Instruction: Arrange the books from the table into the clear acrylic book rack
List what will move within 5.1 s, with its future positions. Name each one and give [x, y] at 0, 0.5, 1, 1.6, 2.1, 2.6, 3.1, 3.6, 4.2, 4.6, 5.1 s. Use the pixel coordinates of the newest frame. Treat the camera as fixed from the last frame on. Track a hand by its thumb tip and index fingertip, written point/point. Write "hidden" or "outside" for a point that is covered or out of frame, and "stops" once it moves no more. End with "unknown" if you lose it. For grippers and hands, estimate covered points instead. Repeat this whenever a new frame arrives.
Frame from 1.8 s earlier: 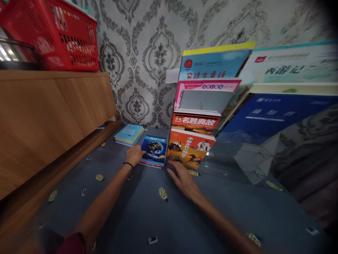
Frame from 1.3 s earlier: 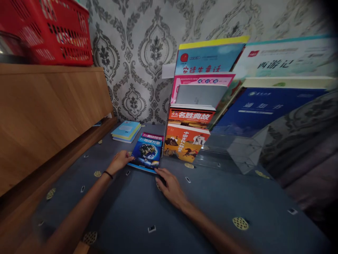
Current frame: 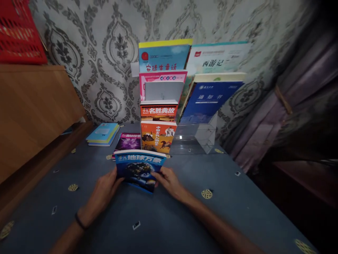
blue book with Earth cover: [139, 170] [162, 134] [160, 137] [158, 136] [157, 137] [157, 137] [157, 137] [157, 137] [157, 137] [157, 137] hidden
purple book with pink title band: [129, 143] [129, 143] [129, 143] [129, 143] [129, 146] [124, 148] [119, 175] [139, 153] [165, 129] stops
left hand: [122, 176]/[123, 175] [142, 139]/[144, 141] [143, 139]/[143, 140] [144, 135]/[143, 136] [122, 149]/[117, 149] [121, 153]/[115, 152] [111, 178]/[106, 182] [127, 163]/[126, 164] [146, 136]/[146, 139] [144, 136]/[143, 138] [147, 128]/[143, 121]
right hand: [150, 172]/[152, 179] [172, 138]/[173, 144] [171, 140]/[172, 139] [171, 143]/[170, 146] [169, 146]/[169, 143] [137, 164]/[136, 155] [136, 175]/[138, 172] [157, 164]/[155, 165] [175, 139]/[172, 141] [174, 140]/[173, 138] [174, 139]/[173, 137]

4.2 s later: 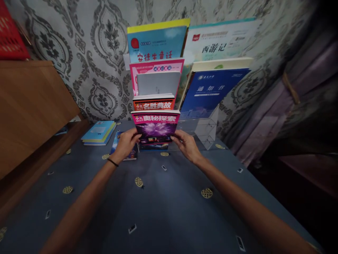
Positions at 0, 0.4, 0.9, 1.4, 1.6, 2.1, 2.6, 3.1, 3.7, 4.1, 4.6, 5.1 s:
purple book with pink title band: [156, 128] [156, 129] [156, 131] [155, 132] [155, 132] [155, 132] [155, 134] [154, 134] [154, 134] [156, 132] [153, 134] [153, 135]
left hand: [141, 135]/[142, 138] [139, 135]/[138, 136] [141, 126]/[137, 119] [141, 124]/[145, 114] [141, 122]/[146, 115] [143, 120]/[149, 116] [142, 121]/[148, 115] [142, 125]/[139, 122] [142, 127]/[140, 122] [144, 124]/[143, 121] [138, 124]/[135, 124] [138, 121]/[136, 124]
right hand: [172, 137]/[169, 139] [172, 137]/[170, 136] [172, 137]/[170, 135] [174, 127]/[168, 118] [173, 126]/[167, 120] [174, 118]/[172, 119] [170, 120]/[173, 115] [167, 126]/[167, 124] [166, 124]/[169, 119] [170, 123]/[173, 118] [170, 125]/[169, 116] [169, 124]/[170, 122]

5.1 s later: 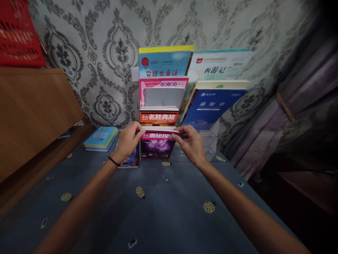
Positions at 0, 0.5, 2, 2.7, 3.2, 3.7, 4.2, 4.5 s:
blue book with Earth cover: hidden [157, 156] [159, 146] stops
purple book with pink title band: [157, 145] [159, 138] [164, 123] [157, 122] [155, 126] [154, 125] [157, 127] [157, 127]
left hand: [144, 130]/[141, 133] [145, 120]/[142, 123] [153, 134]/[151, 127] [156, 119]/[150, 121] [152, 124]/[143, 130] [157, 127]/[146, 131] [154, 131]/[152, 123] [151, 132]/[149, 124]
right hand: [173, 134]/[174, 133] [177, 126]/[179, 127] [177, 121]/[175, 122] [177, 128]/[174, 130] [174, 138]/[174, 142] [173, 143]/[170, 146] [177, 149]/[171, 137] [176, 150]/[168, 142]

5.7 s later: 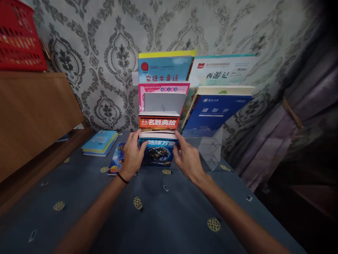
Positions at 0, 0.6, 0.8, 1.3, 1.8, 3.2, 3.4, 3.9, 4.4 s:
dark blue novel with gold title: [118, 158] [118, 158] [118, 158] [122, 159] [118, 184] [227, 114] [224, 116] [223, 115] [238, 107]
left hand: [146, 139]/[143, 129] [141, 138]/[140, 133] [122, 141]/[122, 142] [124, 157]/[116, 159] [108, 190]/[110, 180] [197, 116]/[198, 117] [196, 118]/[195, 120] [197, 118]/[195, 118] [205, 107]/[206, 105]
right hand: [175, 146]/[174, 131] [172, 142]/[170, 132] [173, 144]/[172, 133] [125, 183]/[126, 171] [132, 190]/[137, 169] [223, 124]/[221, 119] [223, 126]/[222, 122] [226, 123]/[226, 118] [236, 112]/[235, 109]

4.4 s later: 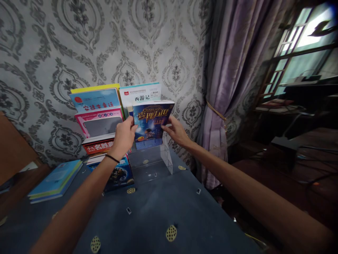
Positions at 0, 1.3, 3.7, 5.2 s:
light blue book with straw-hat girl: [55, 179] [55, 179] [74, 230] [153, 141]
left hand: [136, 125]/[138, 123] [129, 125]/[134, 113] [35, 250]/[46, 237] [136, 140]/[135, 134]
right hand: [162, 124]/[161, 121] [162, 128]/[159, 124] outside/[65, 248] unknown

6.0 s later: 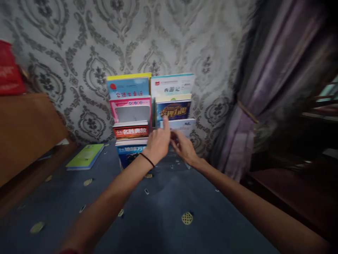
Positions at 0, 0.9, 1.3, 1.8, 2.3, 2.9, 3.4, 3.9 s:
light blue book with straw-hat girl: [181, 130] [175, 137] [175, 137] [175, 137] [175, 137] [175, 137] hidden hidden
green book with girl illustration: [86, 156] [86, 156] [76, 163] [73, 161] [87, 198] [179, 146] [176, 134] [176, 136]
left hand: [163, 139]/[166, 121] [84, 157]/[74, 160] [66, 170]/[66, 163] [76, 172]/[83, 167] [81, 184]/[79, 196] [161, 139]/[157, 146] [163, 120]/[166, 116] [161, 124]/[165, 119]
right hand: [172, 140]/[169, 134] [170, 150]/[171, 145] [134, 186]/[128, 184] [107, 193]/[102, 189] [101, 202]/[110, 176] [187, 152]/[185, 148] [184, 134]/[184, 132] [188, 136]/[188, 134]

